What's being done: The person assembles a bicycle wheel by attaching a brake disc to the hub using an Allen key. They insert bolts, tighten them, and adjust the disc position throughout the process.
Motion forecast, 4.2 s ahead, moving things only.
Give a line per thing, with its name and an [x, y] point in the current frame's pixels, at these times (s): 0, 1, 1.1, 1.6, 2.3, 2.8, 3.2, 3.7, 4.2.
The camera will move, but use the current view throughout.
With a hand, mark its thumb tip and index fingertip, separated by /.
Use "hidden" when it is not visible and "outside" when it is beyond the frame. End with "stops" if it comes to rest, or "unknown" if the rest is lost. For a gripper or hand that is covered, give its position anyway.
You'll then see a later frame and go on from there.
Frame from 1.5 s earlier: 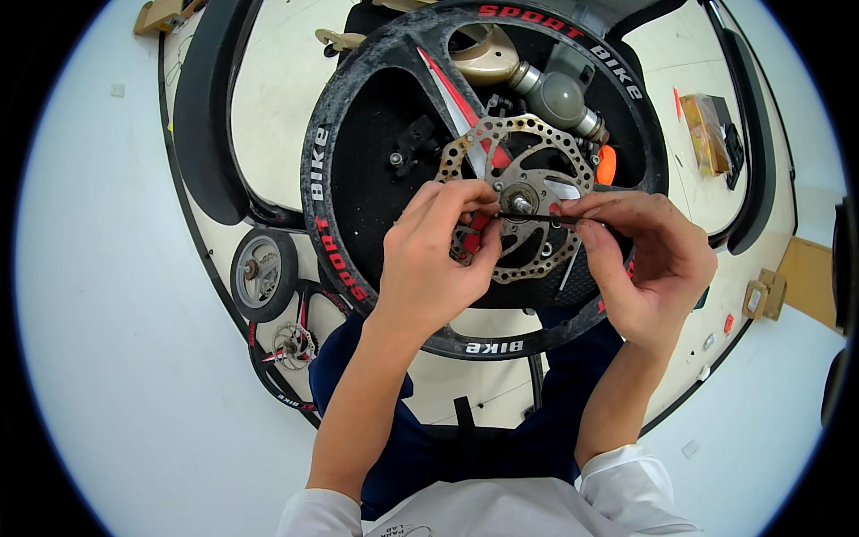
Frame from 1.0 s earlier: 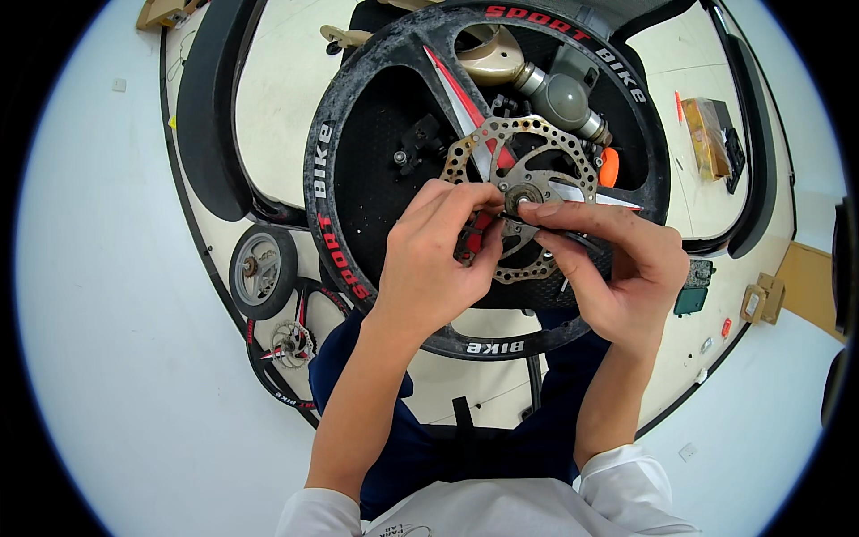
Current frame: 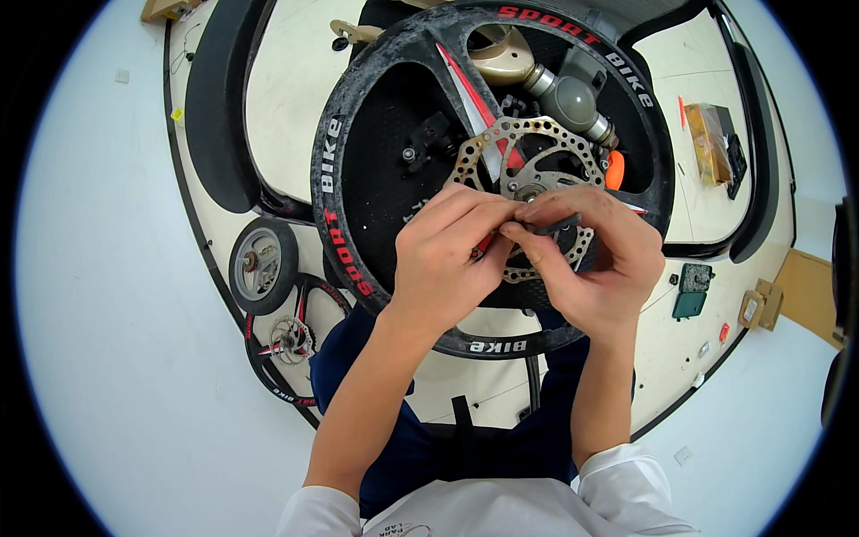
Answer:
black Allen key: [545, 227] [543, 233] [548, 241] [553, 229] [551, 229] [554, 217] [565, 226] [549, 227] [550, 238]
left hand: [496, 232]/[516, 208] [512, 232]/[531, 213] [510, 236]/[534, 214] [514, 235]/[535, 210] [517, 239]/[544, 211] [526, 235]/[538, 206] [516, 235]/[538, 212] [518, 234]/[526, 211] [527, 239]/[537, 213]
right hand: [525, 230]/[531, 210] [549, 254]/[560, 216] [548, 267]/[556, 230] [539, 255]/[564, 209] [546, 264]/[574, 213] [556, 231]/[584, 219] [558, 240]/[577, 193] [543, 246]/[575, 225] [558, 245]/[573, 205]

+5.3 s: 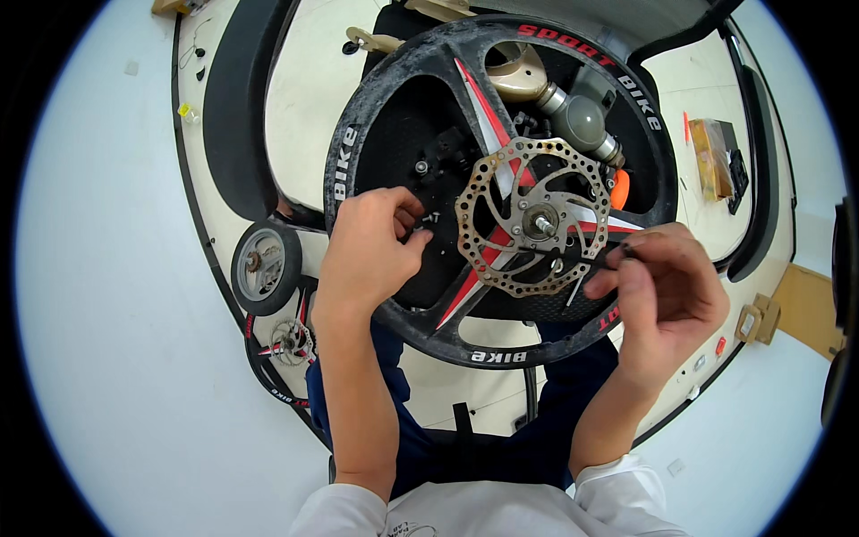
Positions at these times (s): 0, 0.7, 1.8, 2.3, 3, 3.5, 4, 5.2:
black Allen key: [580, 259] [623, 224] [654, 225] [652, 227] [624, 214] [600, 203] stops
small silver bolt: [421, 223] [539, 202] [539, 185] [542, 184] [544, 186] [545, 185] [542, 194] [538, 195]
left hand: [421, 234]/[417, 215] [519, 206]/[526, 192] [534, 187]/[524, 177] [537, 187]/[526, 183] [537, 188]/[532, 183] [535, 187]/[537, 182] [524, 199]/[538, 187] [532, 188]/[532, 188]
right hand: [612, 261]/[626, 239] [665, 228]/[675, 208] [689, 232]/[693, 208] [688, 234]/[693, 209] [658, 212]/[665, 191] [631, 204]/[638, 185] [640, 203]/[645, 186] [642, 204]/[649, 181]

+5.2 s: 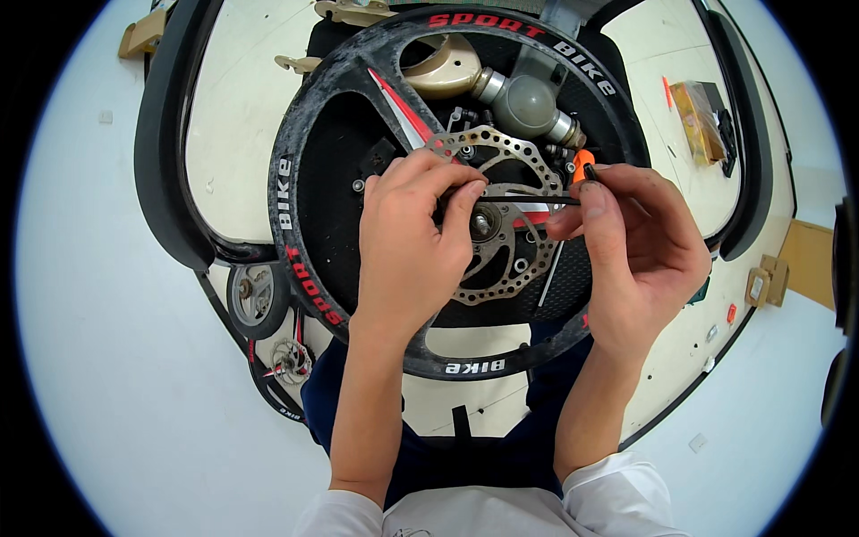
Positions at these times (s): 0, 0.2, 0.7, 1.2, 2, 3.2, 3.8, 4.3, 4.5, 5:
black Allen key: [540, 200] [540, 200] [542, 195] [525, 201] [538, 198] [542, 204] [554, 223] [532, 191] [528, 197] [526, 186]
left hand: [471, 190]/[474, 189] [474, 189]/[475, 190] [476, 185]/[476, 187] [476, 204]/[481, 186] [478, 206]/[489, 184] [473, 210]/[489, 187] [480, 212]/[489, 193] [490, 206]/[496, 190] [482, 206]/[490, 188] [481, 204]/[490, 188]
right hand: [587, 193]/[594, 164] [592, 193]/[600, 164] [592, 190]/[602, 163] [572, 194]/[578, 172] [564, 202]/[585, 170] [539, 211]/[554, 190] [516, 210]/[511, 178] [516, 205]/[508, 182] [513, 204]/[513, 187] [494, 198]/[503, 185]

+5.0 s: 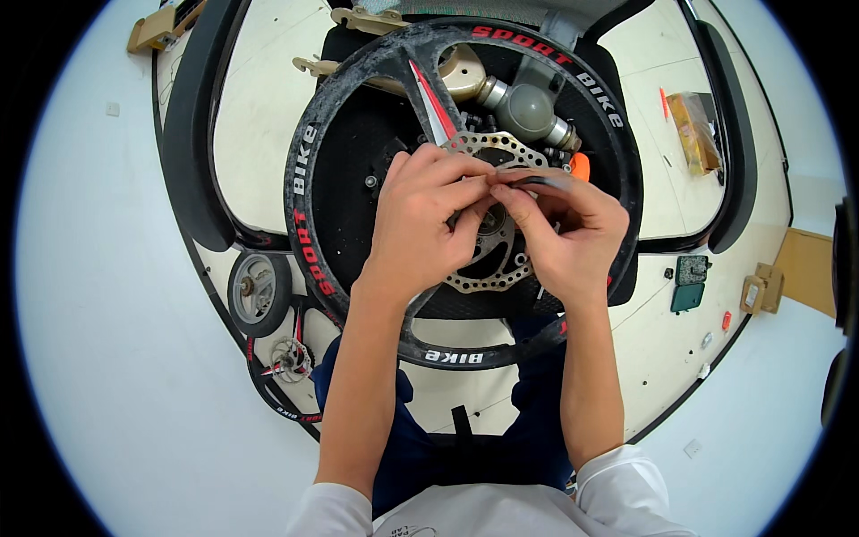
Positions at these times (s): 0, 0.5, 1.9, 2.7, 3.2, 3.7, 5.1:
black Allen key: [528, 181] [526, 179] [586, 157] [555, 224] [543, 241] [539, 272] [577, 244]
small silver bolt: hidden hidden [389, 228] [477, 241] [482, 244] [491, 246] [500, 242]
left hand: [486, 198]/[494, 183] [481, 199]/[500, 178] [382, 239]/[378, 222] [462, 248]/[472, 229] [470, 253]/[477, 235] [474, 260]/[487, 236] [491, 255]/[496, 239]
right hand: [499, 190]/[507, 179] [509, 193]/[513, 163] [577, 161]/[573, 152] [554, 229]/[553, 209] [539, 247]/[535, 228] [528, 271]/[519, 252] [550, 241]/[566, 233]

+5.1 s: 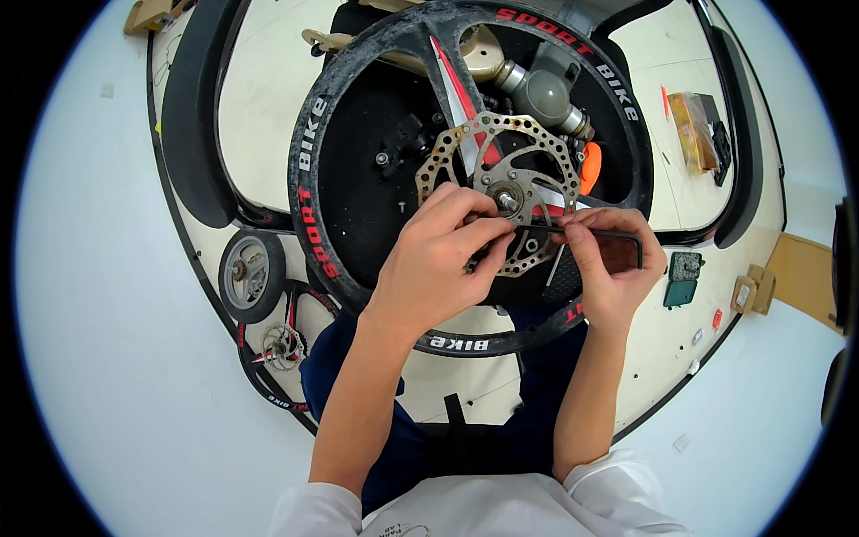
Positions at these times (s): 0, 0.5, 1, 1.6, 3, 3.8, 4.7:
black Allen key: [591, 232] [591, 229] [569, 234] [560, 259] [548, 244] [578, 237] [538, 246]
small silver bolt: [513, 227] [495, 234] [497, 232] [498, 229] [492, 228] [509, 230] hidden
left hand: [502, 240]/[509, 223] [482, 238]/[487, 228] [485, 229]/[480, 219] [485, 239]/[489, 221] [479, 240]/[489, 219] [494, 237]/[501, 220] [488, 246]/[489, 226]
right hand: [563, 228]/[580, 221] [567, 225]/[581, 214] [542, 234]/[557, 219] [537, 254]/[549, 245] [536, 248]/[537, 229] [558, 236]/[560, 222] [526, 251]/[523, 231]

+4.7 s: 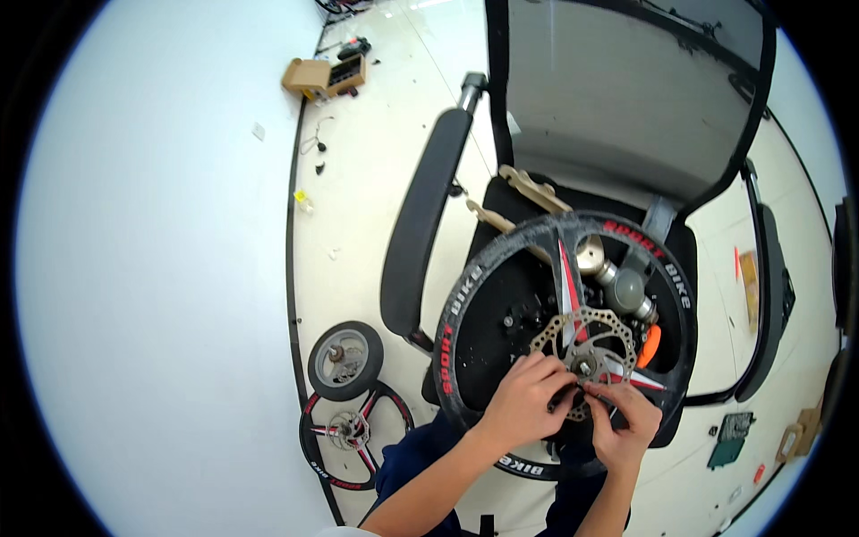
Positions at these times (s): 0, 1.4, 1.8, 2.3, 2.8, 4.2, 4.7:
black Allen key: [603, 399] [606, 394] [606, 399] [601, 407] [600, 407] [643, 373] [650, 373]
small silver bolt: hidden [518, 355] [518, 355] [518, 355] [518, 355] [513, 352] [594, 386]
left hand: [568, 395]/[572, 380] [569, 391]/[581, 380] [573, 392]/[585, 379] [570, 398]/[586, 383] [570, 398]/[587, 385] [510, 351]/[510, 339] [581, 394]/[592, 387]
right hand: [593, 401]/[594, 387] [587, 391]/[599, 378] [588, 396]/[604, 389] [584, 401]/[596, 388] [590, 403]/[598, 391] [649, 365]/[659, 351] [665, 363]/[671, 349]

